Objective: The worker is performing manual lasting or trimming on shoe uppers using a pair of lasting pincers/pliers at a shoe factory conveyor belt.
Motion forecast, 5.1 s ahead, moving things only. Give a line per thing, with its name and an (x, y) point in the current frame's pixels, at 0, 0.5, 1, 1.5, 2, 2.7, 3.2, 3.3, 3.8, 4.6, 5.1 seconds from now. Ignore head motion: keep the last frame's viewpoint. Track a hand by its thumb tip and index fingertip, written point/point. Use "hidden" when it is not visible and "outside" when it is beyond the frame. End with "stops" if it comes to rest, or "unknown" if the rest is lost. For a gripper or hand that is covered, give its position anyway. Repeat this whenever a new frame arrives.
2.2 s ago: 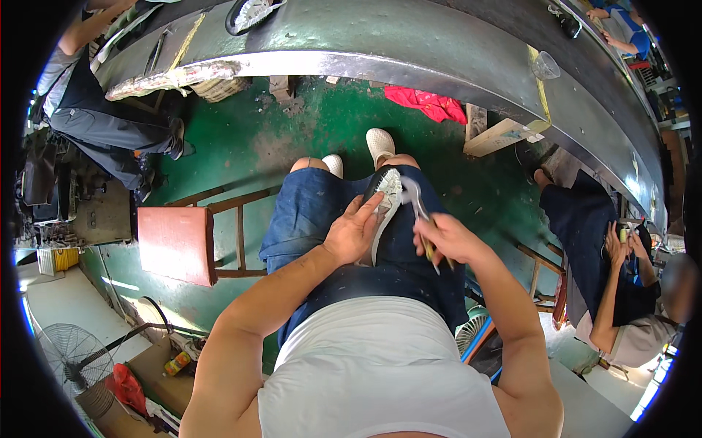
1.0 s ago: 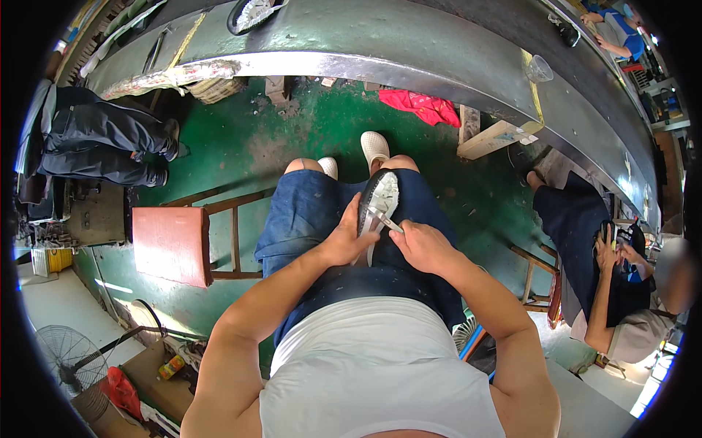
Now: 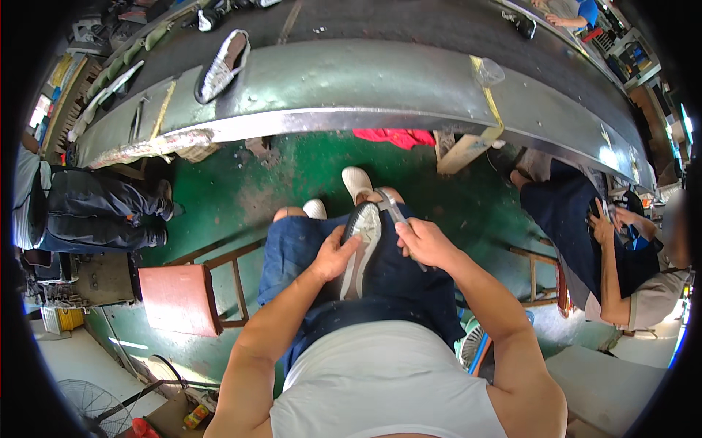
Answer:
metal lasting pincers: (399, 221) (415, 87) (412, 89) (414, 91) (415, 87) (430, 155) (364, 249) (358, 246) (364, 241) (365, 252) (360, 224)
black and olive loafer: (359, 246) (323, 53) (332, 5) (338, 16) stops
black and olive loafer: (223, 66) (223, 66) (223, 66) (223, 72) (312, 205) (348, 240) (335, 252) (334, 251) (337, 251) stops
left hand: (358, 236)/(357, 228) (325, 73)/(307, 59) (339, 29)/(337, 11) (229, 72)/(203, 65) (302, 218)/(295, 195) (360, 204)/(351, 184) (322, 214)/(325, 197) (322, 216)/(324, 197) (328, 218)/(329, 202) (331, 212)/(331, 201) (339, 230)/(335, 203)
right hand: (400, 222)/(404, 236) (423, 96)/(434, 88) (423, 101)/(432, 87) (422, 99)/(431, 86) (423, 94)/(434, 84) (433, 178)/(439, 167) (363, 267)/(360, 270) (360, 263)/(355, 267) (358, 255)/(363, 262) (375, 270)/(379, 264) (364, 237)/(370, 236)

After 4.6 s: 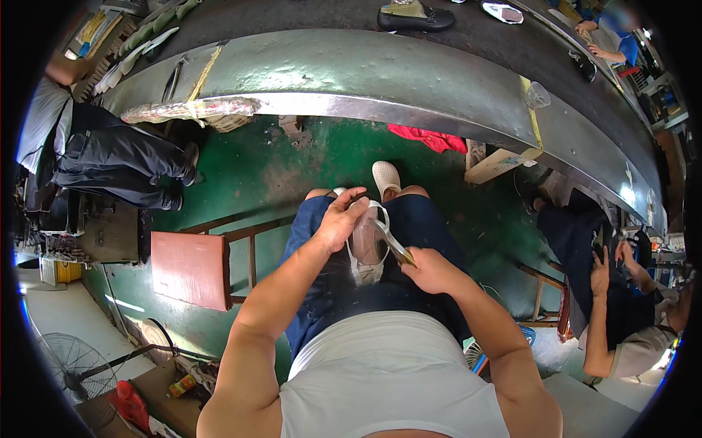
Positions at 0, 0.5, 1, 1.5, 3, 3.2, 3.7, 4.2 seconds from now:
metal lasting pincers: (395, 245) (397, 217) (400, 214) (437, 207) (412, 258) (411, 257) (394, 261) (411, 243)
black and olive loafer: (367, 241) (371, 244) (371, 239) (382, 237) (405, 242) (405, 243) (392, 239) (398, 236)
left hand: (367, 202)/(367, 190) (373, 221)/(372, 193) (370, 224)/(358, 186) (373, 257)/(360, 205) (391, 271)/(381, 233) (392, 261)/(386, 234) (365, 230)/(372, 231) (381, 243)/(381, 221)
right hand: (402, 265)/(406, 260) (400, 231)/(404, 231) (404, 234)/(406, 232) (420, 238)/(417, 219) (429, 277)/(429, 260) (433, 277)/(437, 264) (406, 278)/(412, 270) (428, 259)/(433, 254)

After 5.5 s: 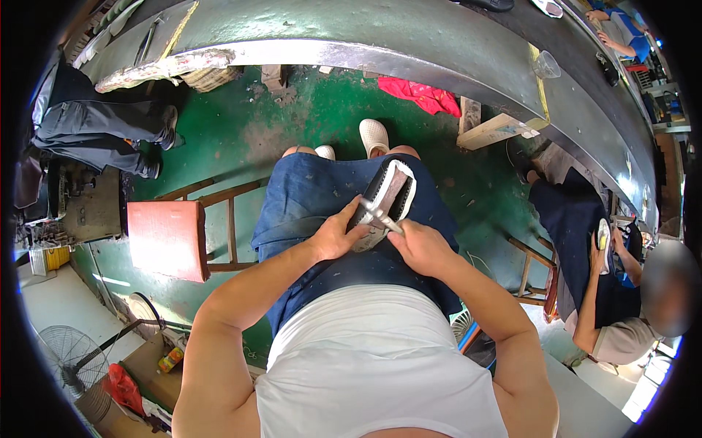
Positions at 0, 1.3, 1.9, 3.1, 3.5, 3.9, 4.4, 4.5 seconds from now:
metal lasting pincers: (385, 219) (423, 222) (409, 222) (412, 226) (417, 232) (437, 222) (406, 195) (404, 190)
left hand: (366, 226)/(356, 195) (381, 211)/(366, 173) (379, 210)/(369, 212) (386, 215)/(376, 186) (389, 216)/(372, 182) (386, 211)/(382, 177) (393, 214)/(382, 178) (391, 212)/(364, 176)
right hand: (389, 234)/(402, 235) (431, 252)/(429, 245) (416, 237)/(419, 243) (428, 226)/(434, 217) (434, 233)/(441, 226) (437, 236)/(443, 245) (426, 204)/(426, 217) (418, 209)/(423, 215)

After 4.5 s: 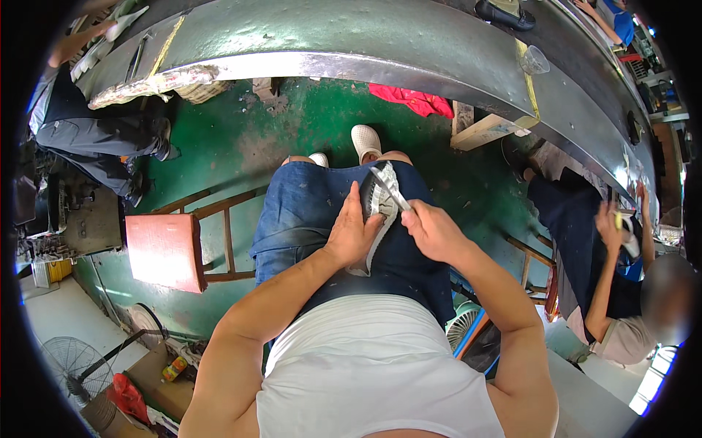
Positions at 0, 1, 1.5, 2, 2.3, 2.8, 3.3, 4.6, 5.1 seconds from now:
metal lasting pincers: (396, 195) (394, 256) (409, 247) (393, 244) (409, 232) (389, 254) stops
black and olive loafer: (376, 216) (370, 215) (375, 217) (378, 213) (371, 205) (375, 138) (430, 54) (518, 28) (518, 28)
left hand: (379, 218)/(351, 184) (381, 219)/(363, 182) (369, 249)/(350, 201) (372, 261)/(353, 197) (378, 196)/(370, 183) (332, 106)/(386, 119) (405, 15)/(420, 30) outside outside
right hand: (404, 215)/(411, 220) (403, 275)/(411, 266) (415, 268)/(426, 272) (405, 265)/(415, 262) (421, 261)/(422, 263) (420, 253)/(430, 223) (460, 56)/(457, 42) outside outside

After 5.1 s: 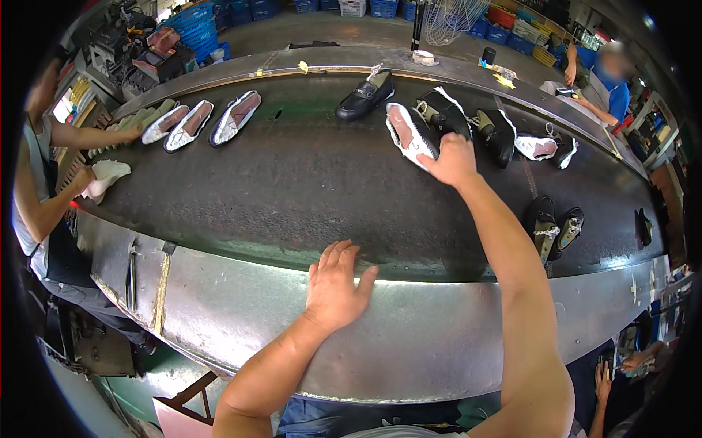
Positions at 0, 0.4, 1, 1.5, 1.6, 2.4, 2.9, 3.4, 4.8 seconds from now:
metal lasting pincers: (410, 428) (410, 428) (410, 428) (410, 428) (410, 428) (410, 428) (410, 428) (419, 432) (379, 370)
black loafer with white lining: (412, 136) (419, 137) (419, 140) (398, 140) (338, 167) (204, 305) stops
black loafer with white lining: (365, 95) (365, 95) (359, 98) (356, 106) (356, 106) (356, 106) (356, 106) hidden hidden
black loafer with white lining: (444, 113) (444, 113) (444, 113) (444, 113) (444, 113) (444, 168) (333, 433) outside outside
left hand: (373, 272)/(355, 248) (363, 156)/(348, 128) (351, 113)/(331, 95) (368, 167)/(367, 176) (345, 169)/(356, 173) (239, 368)/(197, 329) outside/(325, 420) outside/(382, 428) outside/(358, 422)
right hand: (425, 159)/(448, 148) (426, 168)/(449, 160) (426, 170)/(449, 159) (414, 158)/(413, 174) (403, 175)/(400, 185) (454, 179)/(462, 186) outside outside outside/(374, 434)

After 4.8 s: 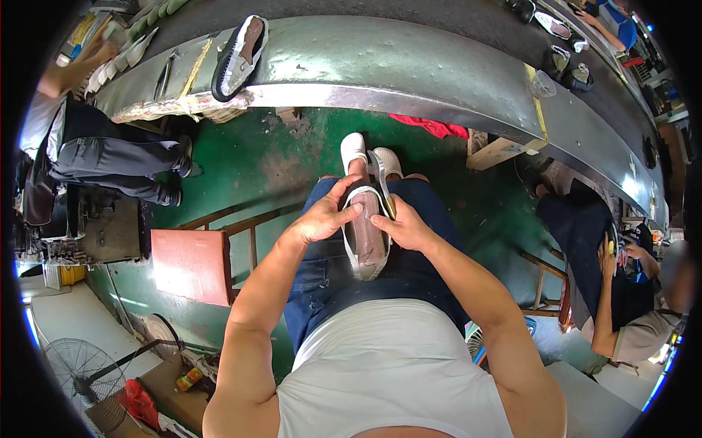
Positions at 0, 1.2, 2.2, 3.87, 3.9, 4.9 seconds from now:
metal lasting pincers: (383, 188) (390, 221) (388, 199) (405, 224) (405, 224) (428, 204)
black loafer with white lining: (365, 230) (362, 231) (368, 229) (379, 251) (380, 251) (396, 229)
left hand: (364, 210)/(362, 178) (356, 210)/(355, 185) (363, 203)/(360, 183) (394, 284)/(369, 228) (395, 283)/(370, 227) (389, 228)/(378, 198)
right hand: (371, 218)/(377, 204) (388, 239)/(395, 244) (390, 226)/(395, 227) (392, 249)/(389, 234) (391, 249)/(388, 234) (409, 220)/(411, 217)

